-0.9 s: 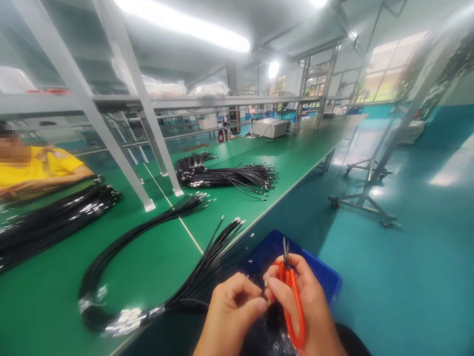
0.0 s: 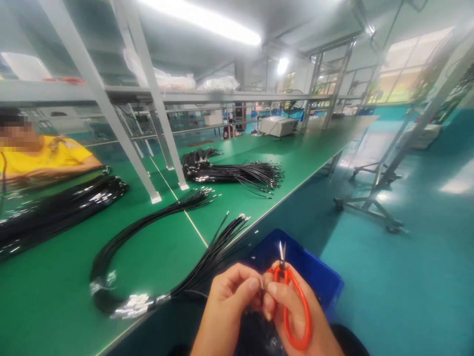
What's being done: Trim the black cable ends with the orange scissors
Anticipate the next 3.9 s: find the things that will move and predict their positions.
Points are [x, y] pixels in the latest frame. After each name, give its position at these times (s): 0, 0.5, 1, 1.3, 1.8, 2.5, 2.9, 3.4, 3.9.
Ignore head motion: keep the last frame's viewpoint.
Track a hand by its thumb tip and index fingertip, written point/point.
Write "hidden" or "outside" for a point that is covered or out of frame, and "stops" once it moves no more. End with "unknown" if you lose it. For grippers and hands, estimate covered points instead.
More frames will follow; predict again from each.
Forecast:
orange-handled scissors: [289, 295] [288, 289] [287, 286] [284, 282] [281, 292] [286, 289] [280, 299] [277, 311] [270, 307]
thin black cable: [261, 287] [259, 280] [257, 277] [259, 282] [256, 280] [256, 279] [255, 277] [245, 271] [251, 273]
left hand: [261, 276]/[262, 288] [256, 270]/[255, 274] [257, 283]/[255, 277] [263, 290]/[259, 296] [259, 287]/[251, 295] [259, 286]/[251, 292] [259, 284]/[251, 293] [246, 273]/[243, 277] [250, 278]/[251, 279]
right hand: [269, 279]/[273, 275] [268, 272]/[270, 278] [269, 270]/[270, 271] [265, 266]/[271, 257] [261, 273]/[273, 262] [262, 268]/[275, 258] [263, 274]/[269, 267] [257, 318]/[264, 304] [251, 311]/[259, 302]

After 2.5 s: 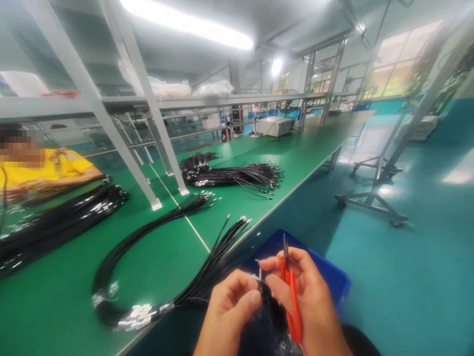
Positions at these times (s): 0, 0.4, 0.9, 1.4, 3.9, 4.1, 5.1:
orange-handled scissors: [290, 292] [285, 303] [283, 316] [275, 312] hidden [289, 284] [289, 288]
thin black cable: [260, 283] [259, 280] [248, 275] [254, 277] [267, 277] [268, 284] [267, 284]
left hand: [263, 290]/[256, 297] [263, 288]/[256, 297] [249, 277]/[247, 281] [253, 282]/[255, 283] [263, 280]/[266, 291] [267, 285]/[268, 299] [261, 284]/[262, 298]
right hand: [265, 271]/[278, 260] [266, 278]/[273, 270] [262, 323]/[269, 308] [256, 316]/[264, 306] unknown

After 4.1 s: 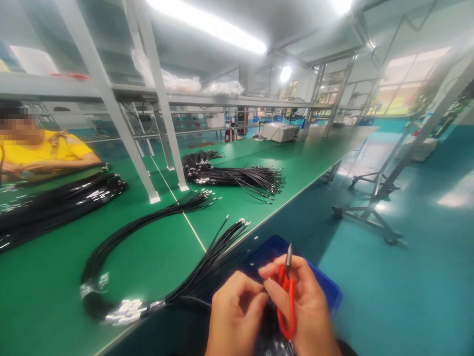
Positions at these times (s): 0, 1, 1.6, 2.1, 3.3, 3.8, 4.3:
orange-handled scissors: [287, 292] [286, 296] [284, 312] [283, 310] [292, 305] [316, 292] [322, 287]
thin black cable: [264, 290] [263, 289] [260, 280] [254, 282] [245, 284] hidden hidden
left hand: [262, 291]/[262, 306] [256, 289]/[256, 304] [252, 288]/[255, 300] [254, 287]/[249, 297] [251, 289]/[248, 295] [232, 282]/[241, 287] [248, 268]/[244, 261]
right hand: [265, 275]/[278, 267] [265, 282]/[275, 269] [265, 298]/[269, 287] [285, 310]/[272, 310] [277, 319]/[278, 289] [292, 268]/[292, 264] [298, 263]/[301, 257]

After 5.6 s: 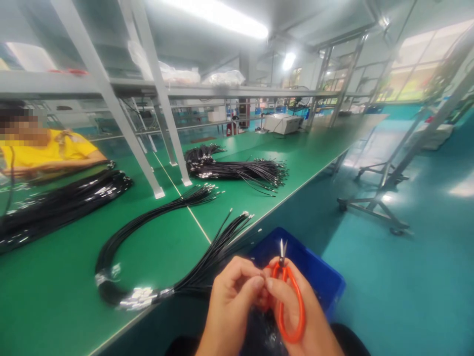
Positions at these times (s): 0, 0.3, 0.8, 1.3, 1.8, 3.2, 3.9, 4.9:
orange-handled scissors: [287, 292] [284, 289] [282, 288] [284, 283] [281, 282] [271, 287] [262, 301] [267, 303]
thin black cable: [264, 278] [264, 277] [260, 276] [259, 272] [258, 275] [254, 271] [243, 265] [249, 266]
left hand: [263, 275]/[262, 286] [267, 273]/[262, 276] [262, 272]/[260, 276] [249, 268]/[258, 268] [259, 279]/[256, 287] [260, 280]/[254, 287] [244, 267]/[243, 272] [249, 269]/[250, 273]
right hand: [266, 274]/[270, 268] [265, 275]/[269, 271] [265, 273]/[268, 270] [265, 266]/[268, 264] [259, 259]/[274, 251] [265, 271]/[263, 268] [241, 307]/[247, 300] [248, 307]/[255, 302]

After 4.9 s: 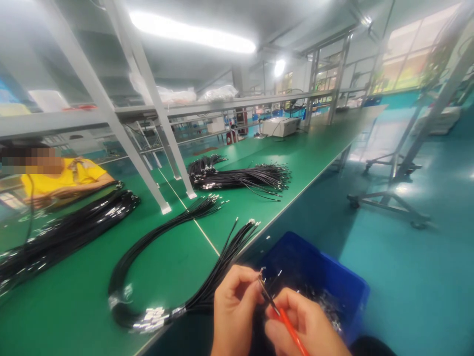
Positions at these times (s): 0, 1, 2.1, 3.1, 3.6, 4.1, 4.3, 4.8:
orange-handled scissors: [284, 317] [296, 286] [304, 289] [309, 301] [329, 280] [334, 279] [334, 279] [310, 298]
thin black cable: [260, 277] [266, 275] [273, 280] [275, 282] hidden hidden hidden hidden
thin black cable: hidden hidden hidden hidden hidden hidden [276, 262] [283, 295]
left hand: [261, 281]/[262, 285] [266, 282]/[264, 290] [267, 286]/[269, 298] [271, 288]/[268, 299] [252, 278]/[256, 280] unknown
right hand: [264, 323]/[271, 316] [277, 270]/[285, 258] [285, 273]/[291, 262] [283, 282]/[287, 270] [302, 260]/[309, 250] [307, 257]/[314, 249] [311, 256]/[319, 251] [284, 276]/[293, 263]

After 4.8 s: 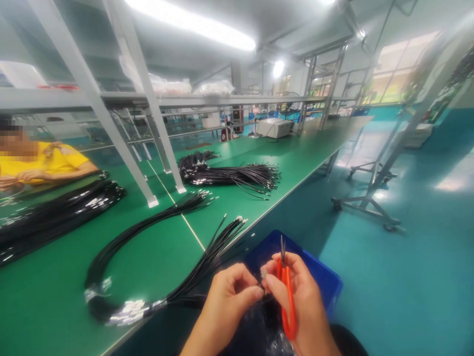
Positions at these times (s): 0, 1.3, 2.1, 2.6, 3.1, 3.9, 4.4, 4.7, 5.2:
orange-handled scissors: [286, 291] [274, 283] [275, 284] [276, 286] [275, 284] [267, 293] [267, 310] [263, 307] [256, 304]
thin black cable: [262, 288] [250, 277] [250, 278] [245, 279] [252, 278] [246, 275] [234, 270] [234, 271] [242, 271]
left hand: [263, 289]/[252, 295] [251, 269]/[249, 271] [252, 273]/[250, 271] [231, 273]/[238, 268] [250, 283]/[253, 278] [251, 280]/[243, 289] [240, 272]/[238, 277] [238, 272]/[238, 276] [241, 276]/[244, 279]
right hand: [264, 271]/[273, 259] [255, 272]/[259, 270] [256, 272]/[260, 270] [256, 271]/[259, 265] [256, 269]/[261, 272] [250, 270]/[256, 262] [247, 299]/[252, 287] unknown

